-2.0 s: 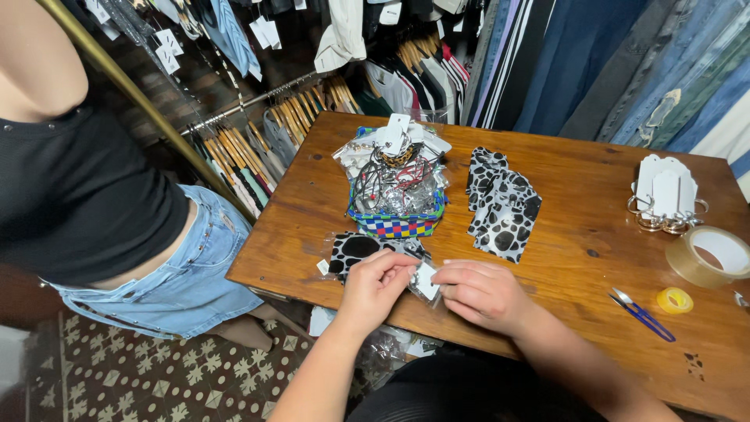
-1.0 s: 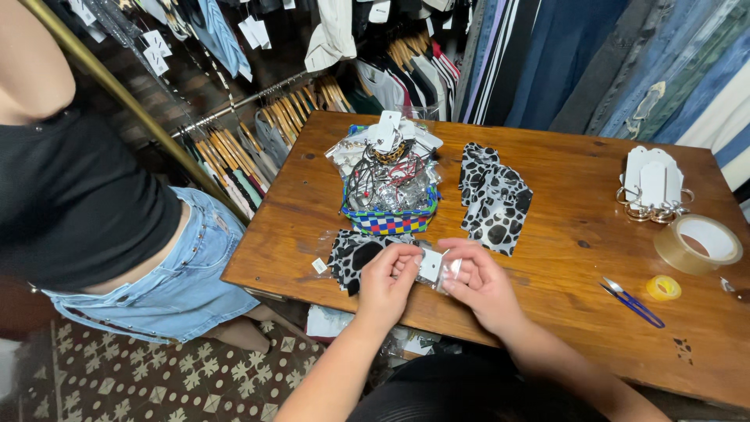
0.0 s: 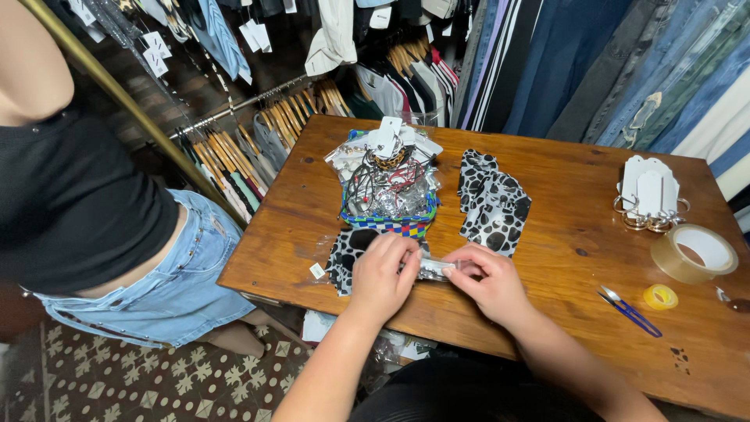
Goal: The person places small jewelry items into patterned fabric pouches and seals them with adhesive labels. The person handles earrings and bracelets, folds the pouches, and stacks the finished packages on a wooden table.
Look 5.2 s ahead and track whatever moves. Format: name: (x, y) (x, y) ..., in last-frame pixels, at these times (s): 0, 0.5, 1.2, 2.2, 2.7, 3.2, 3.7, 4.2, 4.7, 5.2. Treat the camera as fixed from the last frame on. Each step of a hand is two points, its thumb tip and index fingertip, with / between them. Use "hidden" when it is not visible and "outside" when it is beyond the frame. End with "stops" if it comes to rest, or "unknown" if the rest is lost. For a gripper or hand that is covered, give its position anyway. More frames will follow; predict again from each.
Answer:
black and gray spotted pouch: (370, 241) (412, 215) (381, 221) (389, 240) (398, 238) (389, 232) (392, 232) (392, 232) (397, 258) (411, 254)
white jewelry card in clear sleeve: (435, 270) (453, 253) (438, 263) (450, 265) (461, 269) (457, 264) (459, 263) (458, 280) (446, 293) (449, 293)
left hand: (418, 251)/(416, 255) (426, 256)/(422, 256) (391, 270)/(391, 272) (421, 293)/(419, 287) (410, 297)/(409, 289) (399, 270)/(407, 256) (409, 272)/(414, 248) (441, 276)/(419, 266) (382, 240)/(371, 248) (401, 262)/(389, 266)
right hand: (448, 271)/(444, 261) (459, 257)/(464, 250) (445, 275)/(444, 277) (456, 276)/(460, 276) (463, 287)/(467, 285) (465, 290)/(461, 284) (466, 288)/(464, 284) (453, 283)/(459, 282) (456, 292)/(451, 276) (435, 258)/(438, 260)

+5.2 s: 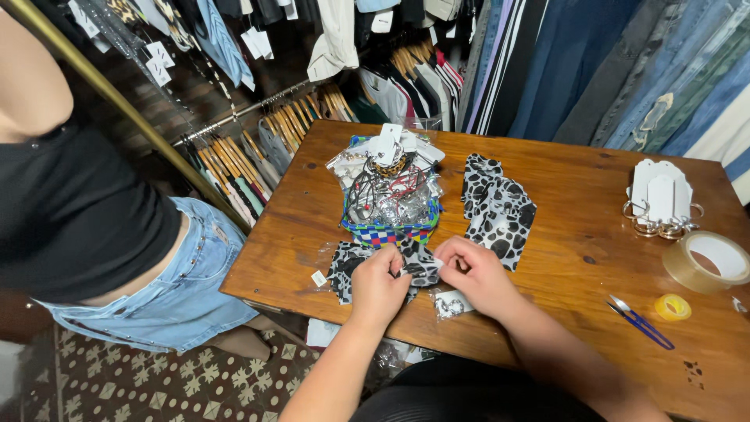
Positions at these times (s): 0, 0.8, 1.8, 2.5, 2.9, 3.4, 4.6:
black and gray spotted pouch: (414, 264) (426, 262) (435, 259) (434, 227) (456, 232) (452, 252) (455, 286)
white jewelry card in clear sleeve: (452, 304) (452, 304) (456, 266) (455, 273) (464, 283) (480, 288) hidden
left hand: (404, 272)/(392, 276) (421, 281)/(413, 272) (434, 259)/(428, 261) (452, 263)/(451, 261) (441, 262)/(445, 259) (481, 290)/(480, 288) (465, 290)/(465, 258)
right hand: (438, 268)/(441, 270) (441, 271)/(446, 262) (471, 280)/(473, 277) (459, 277)/(463, 281) (473, 285)/(480, 287) (487, 271)/(491, 269) (479, 277)/(473, 278)

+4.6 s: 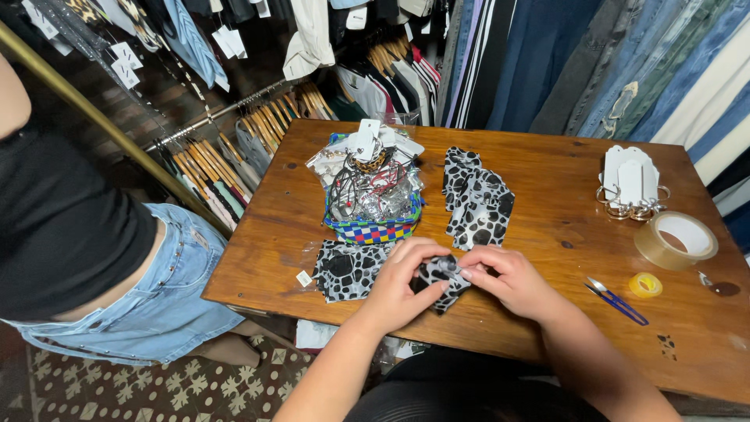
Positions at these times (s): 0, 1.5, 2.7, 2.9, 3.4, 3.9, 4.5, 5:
black and gray spotted pouch: (439, 280) (489, 272) (538, 176) (519, 172) (504, 173) stops
left hand: (450, 283)/(448, 251) (486, 253)/(478, 258) (413, 246)/(414, 261) (353, 259)/(358, 276) (396, 293)/(376, 270) (392, 280)/(383, 282) (376, 275)/(383, 275) (368, 266)/(369, 266)
right hand: (462, 270)/(457, 271) (493, 282)/(495, 278) (544, 179)/(540, 178) (520, 173)/(532, 169) (459, 202)/(459, 194) (401, 278)/(397, 272) (398, 272)/(399, 269) (403, 275)/(405, 274)

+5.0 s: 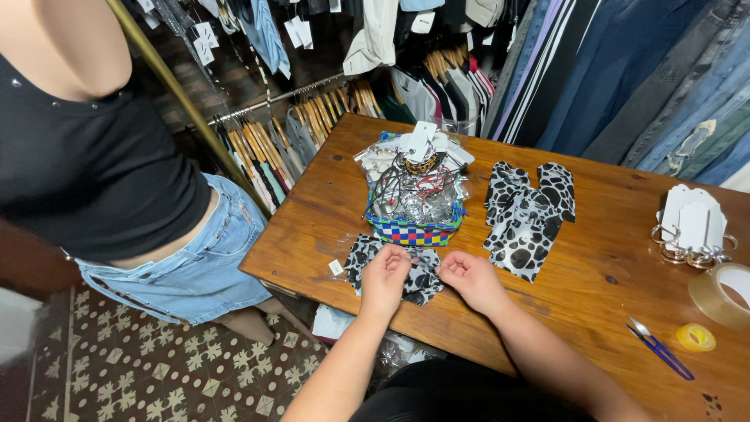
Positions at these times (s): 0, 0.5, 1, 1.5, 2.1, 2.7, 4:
black and gray spotted pouch: (412, 270) (411, 261) (414, 271) (418, 272) (421, 273) (408, 260) (497, 303)
white jewelry card in clear sleeve: (423, 136) (423, 136) (419, 140) (449, 149) (442, 260) (451, 260) hidden
left hand: (407, 260)/(408, 260) (406, 265)/(406, 263) (406, 262)/(405, 261) (410, 253)/(408, 255) (422, 252)/(421, 260) (452, 270)/(448, 268) (492, 294)/(482, 296)
right hand: (438, 274)/(441, 274) (429, 277)/(436, 267) (425, 130)/(431, 126) (468, 133)/(468, 124) (455, 265)/(460, 243) (456, 272)/(466, 264) (523, 285)/(532, 284)

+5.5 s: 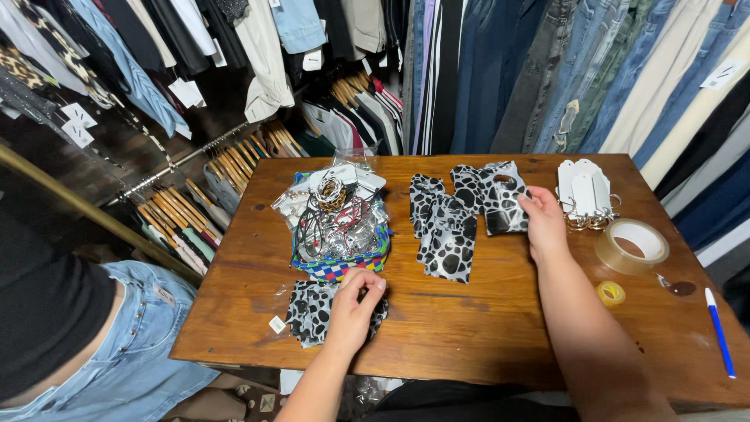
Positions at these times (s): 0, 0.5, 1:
black and gray spotted pouch: (504, 198) (472, 200) (472, 200)
left hand: (382, 283)/(384, 289) (375, 330)/(357, 306) (389, 328)/(368, 307)
right hand: (519, 197)/(522, 189) (495, 200)/(505, 190) (399, 272)/(397, 258)

